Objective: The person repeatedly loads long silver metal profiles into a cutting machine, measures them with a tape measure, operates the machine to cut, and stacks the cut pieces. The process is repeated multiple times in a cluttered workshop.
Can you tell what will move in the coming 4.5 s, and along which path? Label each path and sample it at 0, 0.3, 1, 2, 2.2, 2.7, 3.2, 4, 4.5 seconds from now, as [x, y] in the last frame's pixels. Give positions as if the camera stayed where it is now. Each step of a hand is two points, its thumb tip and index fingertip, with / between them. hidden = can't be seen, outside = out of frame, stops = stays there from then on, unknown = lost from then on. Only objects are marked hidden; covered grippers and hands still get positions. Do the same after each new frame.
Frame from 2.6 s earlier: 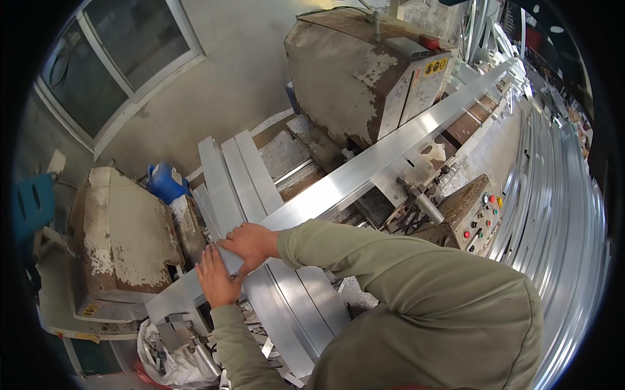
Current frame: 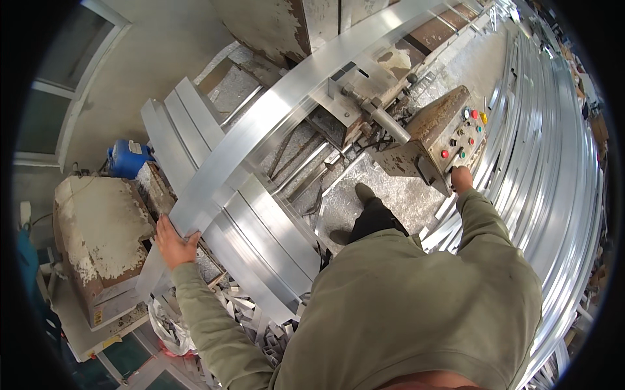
long silver metal profile: [283, 102] [173, 207] [228, 177] [475, 27] [479, 25] [521, 19] [551, 19] [330, 167] [323, 183]
left hand: [194, 237]/[162, 215] [197, 225]/[167, 207] [228, 183]/[196, 175] [230, 184]/[190, 170] [231, 178]/[193, 163] [239, 171]/[203, 160] [230, 177]/[194, 161] [242, 169]/[203, 160] [231, 167]/[204, 158]
right hand: [452, 166]/[451, 175] [448, 177]/[445, 175] [448, 182]/[445, 176] [465, 139]/[472, 130] [470, 139]/[474, 132] [468, 140]/[473, 133] [467, 141]/[474, 133] [472, 134]/[471, 123] [473, 133]/[472, 122]

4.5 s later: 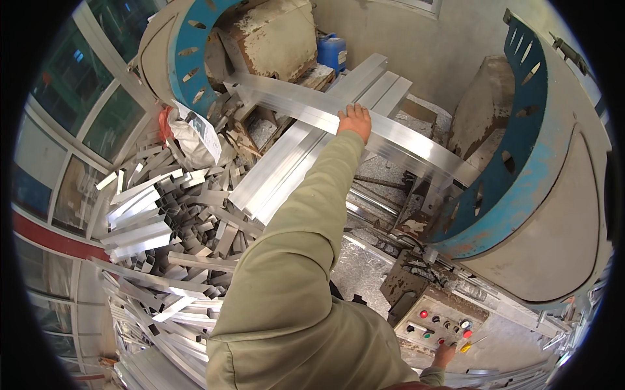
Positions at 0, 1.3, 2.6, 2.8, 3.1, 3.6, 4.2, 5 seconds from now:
long silver metal profile: [410, 142] [406, 142] [475, 211] stops
short silver metal profile section: hidden hidden [356, 115] [357, 119] [356, 116] [365, 122] stops
small metal spacer block: [459, 191] [459, 191] [459, 191] [459, 191] [459, 191] [459, 191] [461, 188] [490, 168]
left hand: [362, 131]/[363, 107] [363, 139]/[363, 106] [367, 124]/[365, 107] [368, 121]/[367, 107] [371, 124]/[368, 109] [350, 137]/[366, 110] stops
right hand: [444, 343]/[454, 340] [446, 340]/[453, 339] [412, 331]/[414, 332] [413, 331]/[412, 336] [391, 335]/[393, 342] [376, 302]/[379, 308] [460, 201]/[468, 191] [500, 185]/[500, 187]

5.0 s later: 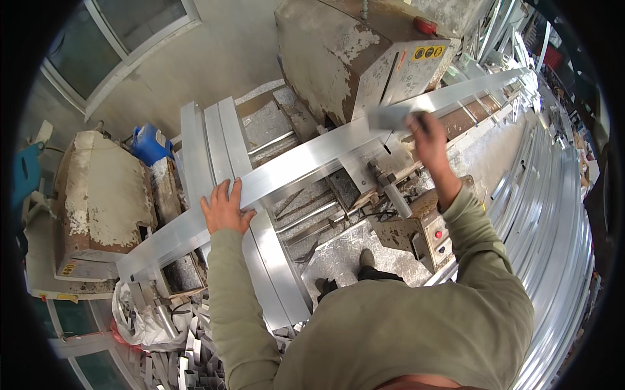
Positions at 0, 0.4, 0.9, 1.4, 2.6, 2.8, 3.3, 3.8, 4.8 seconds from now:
short silver metal profile section: [249, 187] [241, 193] [211, 211] [200, 219] [223, 206] [226, 203] [244, 261] [306, 215] [228, 239]
small metal spacer block: [391, 118] [413, 54] hidden hidden [387, 23] stops
left hand: [251, 214]/[238, 181] [255, 208]/[242, 176] [248, 206]/[230, 180] [133, 279]/[123, 281] [227, 206]/[236, 202] [226, 204]/[232, 201] [298, 246]/[299, 225] [321, 211]/[313, 193] [231, 337]/[217, 322]
right hand: [407, 118]/[408, 119] [420, 41]/[418, 42] [258, 165]/[272, 159] [261, 165]/[274, 160] [259, 171]/[269, 164] [256, 170]/[265, 162] [402, 225]/[377, 191] [389, 237]/[374, 220] [235, 242]/[248, 230]

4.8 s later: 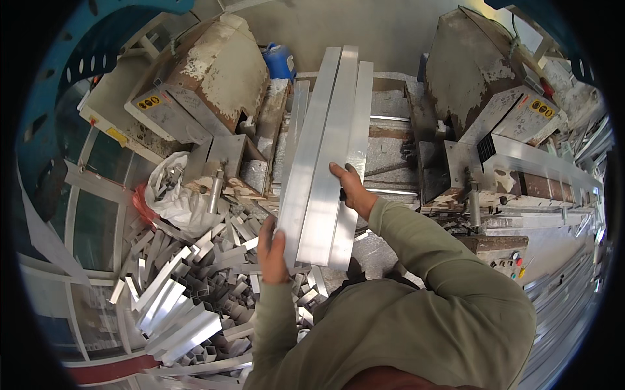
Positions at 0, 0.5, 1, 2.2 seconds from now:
long silver metal profile: [547, 164] [547, 164] [547, 164] [528, 144]
short silver metal profile section: [330, 156] [334, 153] [342, 142] [342, 142]
left hand: [284, 231]/[276, 214] [285, 260]/[282, 249] [323, 241]/[317, 230] [373, 239]/[365, 225]
right hand: [334, 163]/[344, 165] [337, 186]/[337, 194] [504, 166]/[498, 166] [501, 137]/[497, 143]

